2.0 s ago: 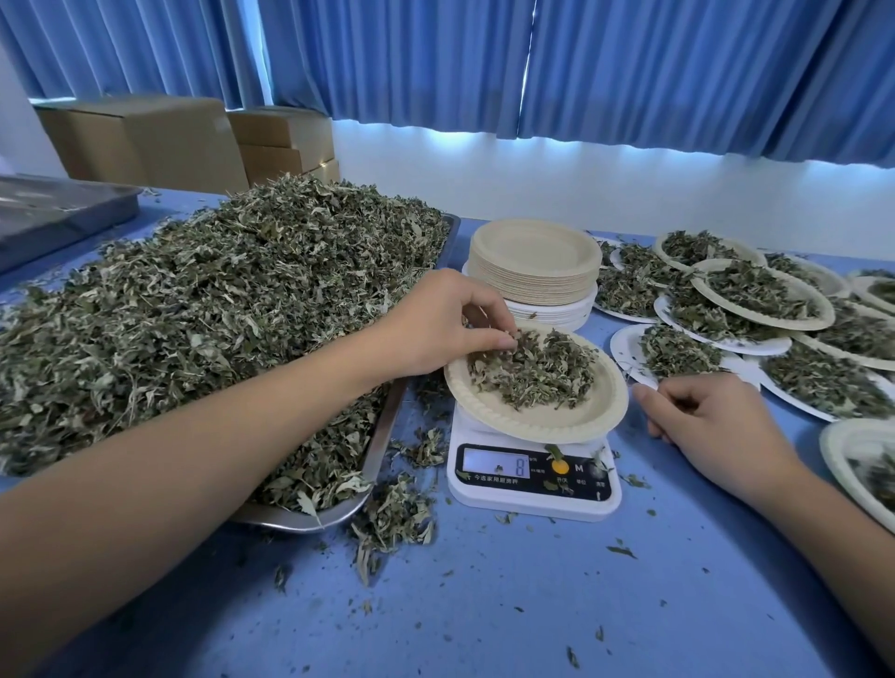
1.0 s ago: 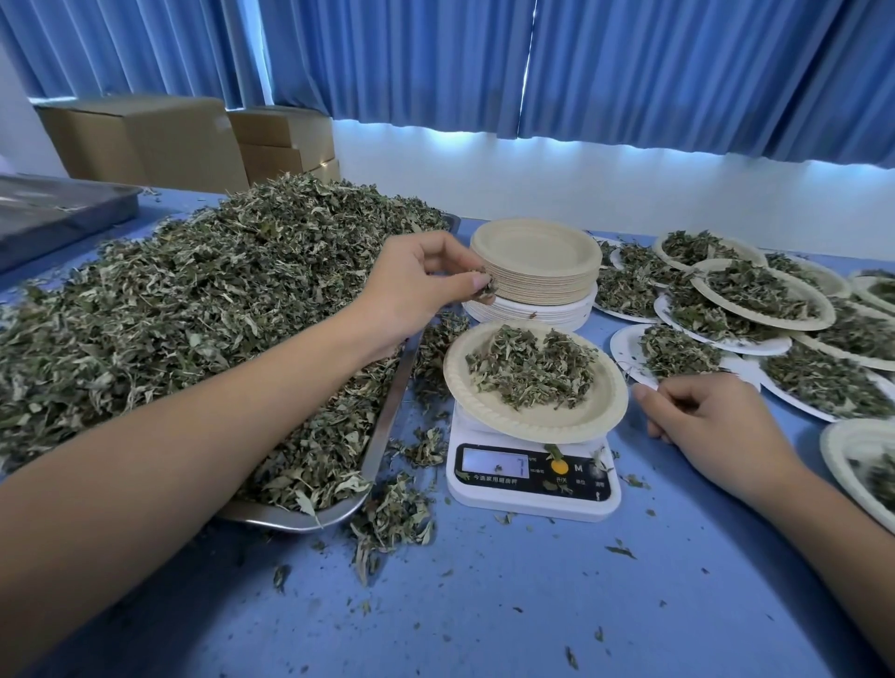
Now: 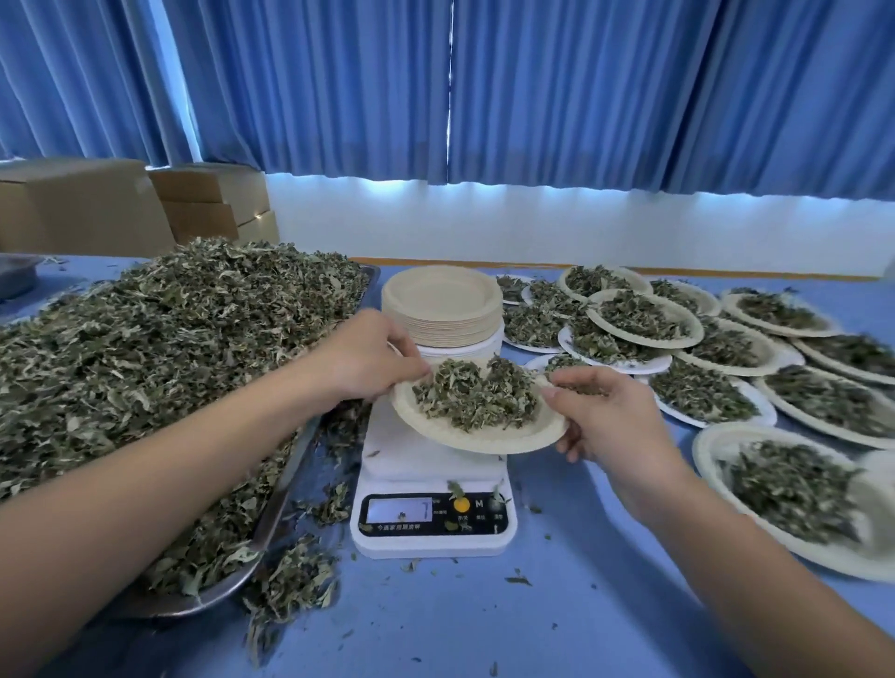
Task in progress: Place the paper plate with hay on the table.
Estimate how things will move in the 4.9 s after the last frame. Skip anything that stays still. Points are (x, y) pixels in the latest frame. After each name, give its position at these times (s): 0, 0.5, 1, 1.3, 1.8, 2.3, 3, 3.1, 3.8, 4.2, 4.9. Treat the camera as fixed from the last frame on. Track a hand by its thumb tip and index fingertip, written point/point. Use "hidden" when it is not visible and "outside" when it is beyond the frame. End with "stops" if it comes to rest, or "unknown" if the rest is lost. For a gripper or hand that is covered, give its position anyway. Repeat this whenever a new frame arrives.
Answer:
beige paper plate: (480, 408) (746, 390) (884, 360) (881, 365) (881, 365) hidden hidden hidden hidden hidden hidden
left hand: (430, 367)/(419, 377) (665, 361)/(660, 350) (798, 338)/(766, 321) (766, 339)/(787, 333) (630, 304)/(627, 320) (420, 306)/(422, 307) (414, 319)/(423, 318) (414, 319)/(424, 318) (413, 310)/(422, 313) stops
right hand: (540, 384)/(550, 377) (809, 391)/(819, 381) outside outside/(887, 346) (632, 325)/(623, 325) (432, 310)/(437, 319) (436, 312)/(455, 324) (436, 312)/(457, 324) (430, 306)/(444, 316) (428, 305)/(445, 314) (422, 301)/(448, 311)

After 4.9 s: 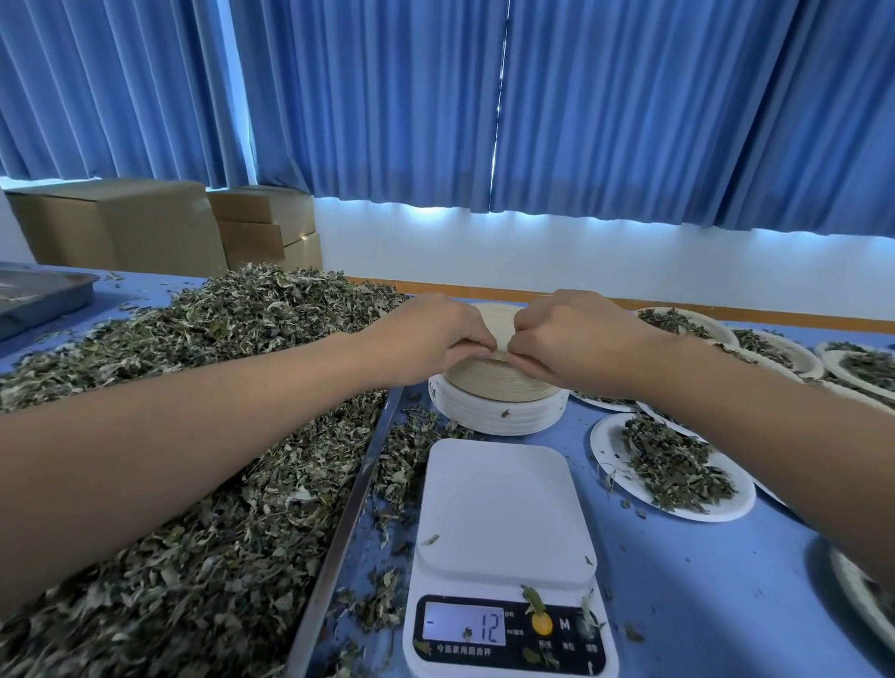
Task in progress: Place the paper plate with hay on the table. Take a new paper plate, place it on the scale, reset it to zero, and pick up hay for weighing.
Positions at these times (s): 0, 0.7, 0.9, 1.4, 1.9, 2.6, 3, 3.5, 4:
beige paper plate: (499, 328) (505, 331) (507, 398) (493, 478) stops
handful of hay: hidden hidden hidden hidden hidden (327, 332) (489, 456) (495, 464) (495, 464)
left hand: (488, 349)/(494, 356) (483, 339)/(491, 341) (460, 439)/(479, 428) (382, 371)/(394, 360) (358, 410)/(340, 422) (342, 311)/(338, 356) (542, 416)/(524, 442) (353, 427)/(349, 405) (356, 418)/(360, 425)
right hand: (501, 349)/(525, 359) (523, 338)/(542, 344) (590, 344)/(587, 356) (630, 513)/(665, 542) (620, 524)/(660, 555) (622, 526)/(656, 556) (626, 526)/(650, 555) stops

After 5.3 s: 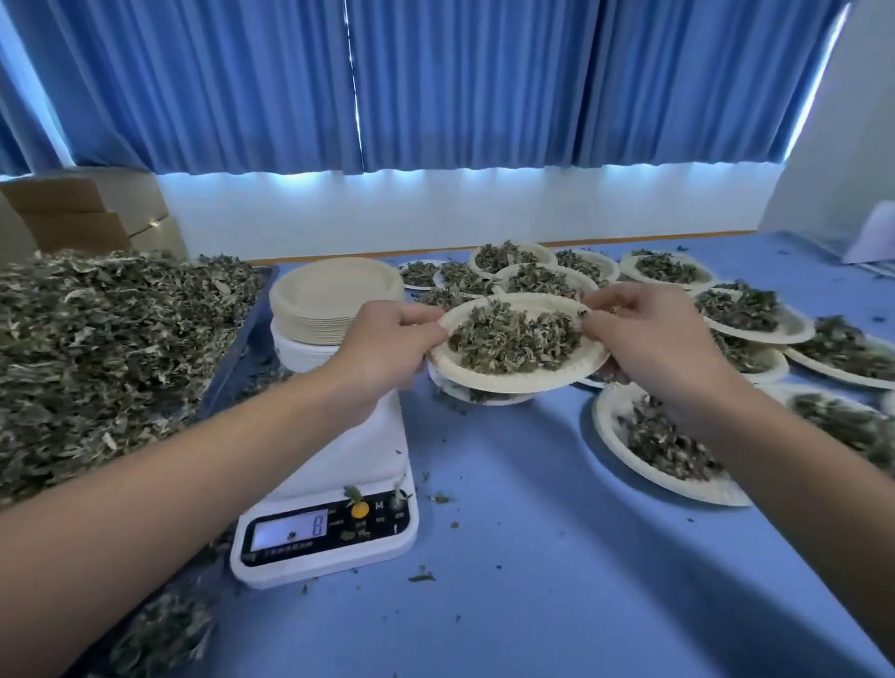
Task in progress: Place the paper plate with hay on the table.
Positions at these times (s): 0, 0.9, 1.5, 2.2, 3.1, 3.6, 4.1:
beige paper plate: (517, 344) (665, 262) (629, 262) (607, 263) stops
handful of hay: (513, 338) (661, 259) (624, 262) (616, 262) stops
left hand: (434, 331)/(444, 317) (607, 251)/(607, 253) (589, 237)/(592, 230) (437, 238)/(427, 244) (314, 307)/(327, 307) (317, 309)/(328, 310) (315, 281)/(323, 284)
right hand: (584, 318)/(578, 305) (716, 267)/(726, 273) (665, 242)/(660, 243) (445, 223)/(441, 232) (328, 308)/(331, 316) (324, 310)/(329, 317) (312, 281)/(332, 286)

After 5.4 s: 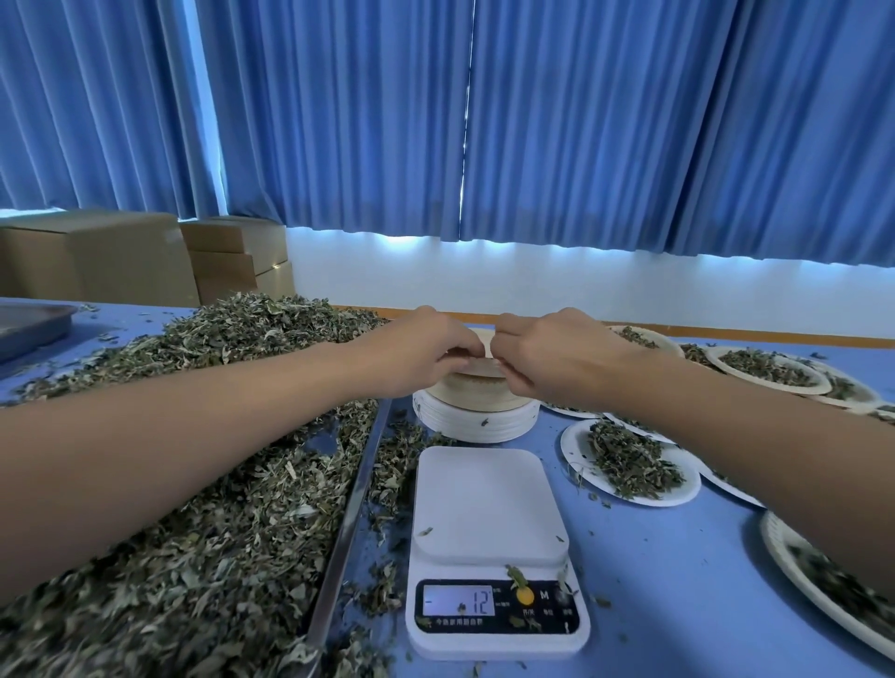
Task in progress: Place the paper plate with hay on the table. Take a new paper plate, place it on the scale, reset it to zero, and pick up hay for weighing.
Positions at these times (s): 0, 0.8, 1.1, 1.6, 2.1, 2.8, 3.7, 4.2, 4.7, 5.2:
beige paper plate: (480, 347) (486, 359) (489, 485) stops
handful of hay: hidden hidden hidden hidden hidden (313, 356) (322, 355) (471, 439) (478, 482) (478, 482)
left hand: (466, 360)/(470, 369) (461, 379)/(465, 388) (447, 538)/(459, 514) (355, 443)/(346, 468) (350, 399)/(308, 430) (335, 335)/(310, 362) (319, 278)/(311, 311) (490, 360)/(478, 395) (418, 362)/(413, 386) (359, 419)/(331, 444)
right hand: (501, 353)/(505, 353) (510, 387)/(515, 386) (590, 437)/(587, 460) (580, 475)/(618, 513) (577, 478)/(620, 518) stops

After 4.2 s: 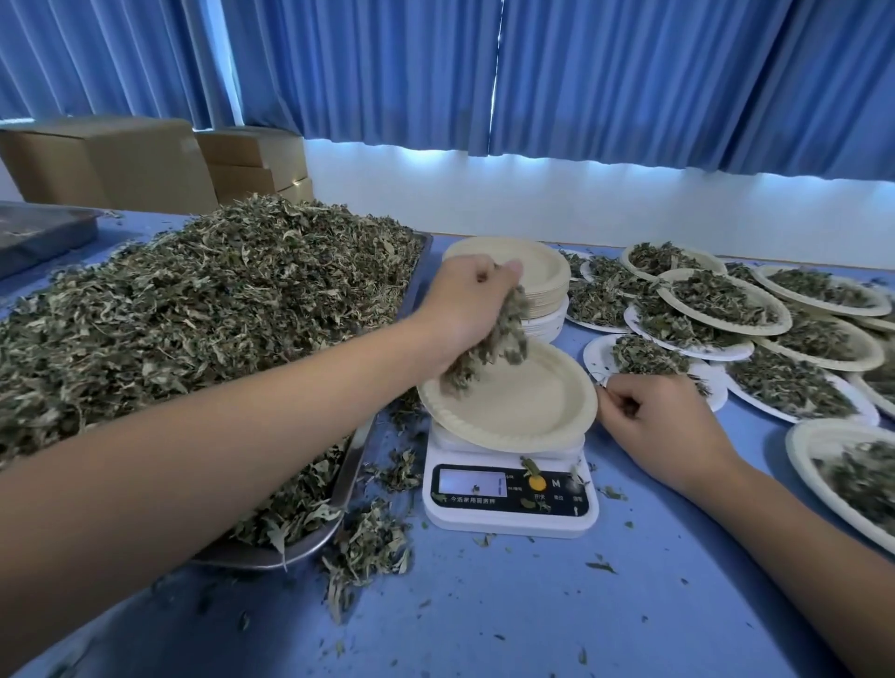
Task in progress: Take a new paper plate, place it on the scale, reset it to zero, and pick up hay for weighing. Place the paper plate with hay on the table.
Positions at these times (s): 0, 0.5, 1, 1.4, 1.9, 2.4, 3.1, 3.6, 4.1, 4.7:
handful of hay: (494, 335) (499, 376) stops
small clump of hay: hidden hidden hidden (379, 300) (480, 394) (489, 400) (489, 400) hidden hidden hidden
left hand: (517, 261)/(503, 297) (440, 261)/(435, 287) (380, 322)/(354, 346) (356, 323)/(357, 323) (520, 366)/(513, 357) (372, 351)/(362, 345) (365, 384)/(375, 381) (495, 395)/(498, 364) (484, 325)/(485, 330) (457, 348)/(448, 351)
right hand: (595, 388)/(639, 424) (599, 389)/(640, 424) (596, 388)/(641, 423) (598, 387)/(643, 423) (597, 387)/(640, 423) (595, 387)/(642, 422) (596, 387)/(641, 423) (599, 380)/(640, 421) (599, 381)/(641, 423) (596, 368)/(598, 357)

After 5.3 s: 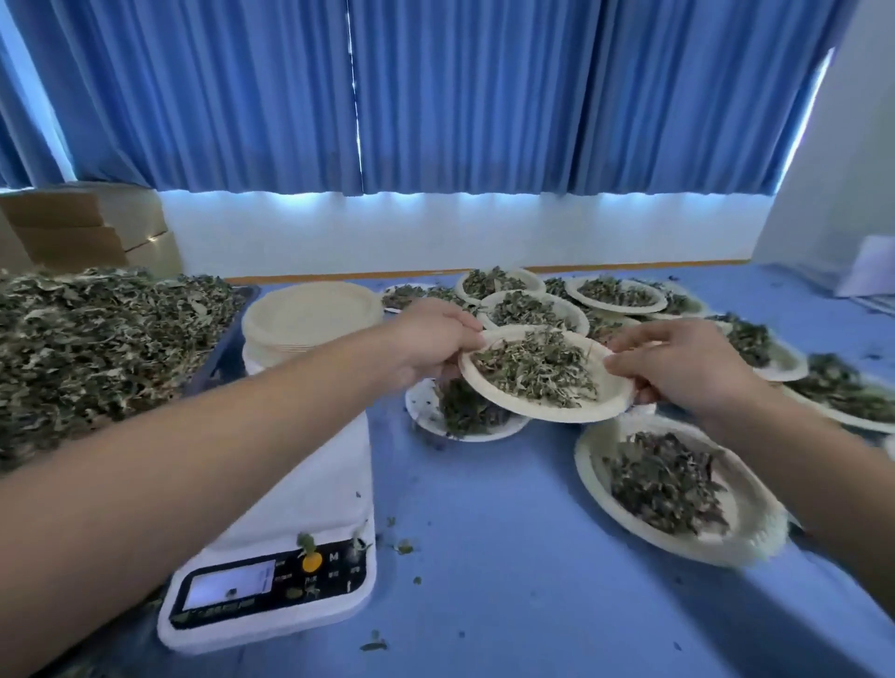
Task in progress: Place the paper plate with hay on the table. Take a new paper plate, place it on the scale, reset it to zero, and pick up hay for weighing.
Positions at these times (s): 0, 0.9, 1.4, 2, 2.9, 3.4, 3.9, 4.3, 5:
beige paper plate: (545, 373) (660, 341) stops
beige paper plate: hidden hidden hidden (287, 311) (294, 313) (297, 288) (264, 435) (286, 441) (286, 441)
handful of hay: (536, 363) (661, 335) stops
left hand: (476, 346)/(481, 336) (609, 312)/(605, 312) (438, 303)/(427, 310) (266, 336)/(279, 337) (271, 334)/(293, 338) (274, 295)/(283, 301) (222, 499)/(248, 480) (98, 480)/(87, 502) (91, 396)/(57, 458)
right hand: (608, 366)/(607, 356) (706, 299)/(694, 296) (454, 286)/(449, 293) (299, 335)/(303, 345) (288, 327)/(316, 339) (302, 287)/(312, 285) (279, 486)/(288, 474) (400, 426)/(422, 480) (400, 439)/(424, 487)

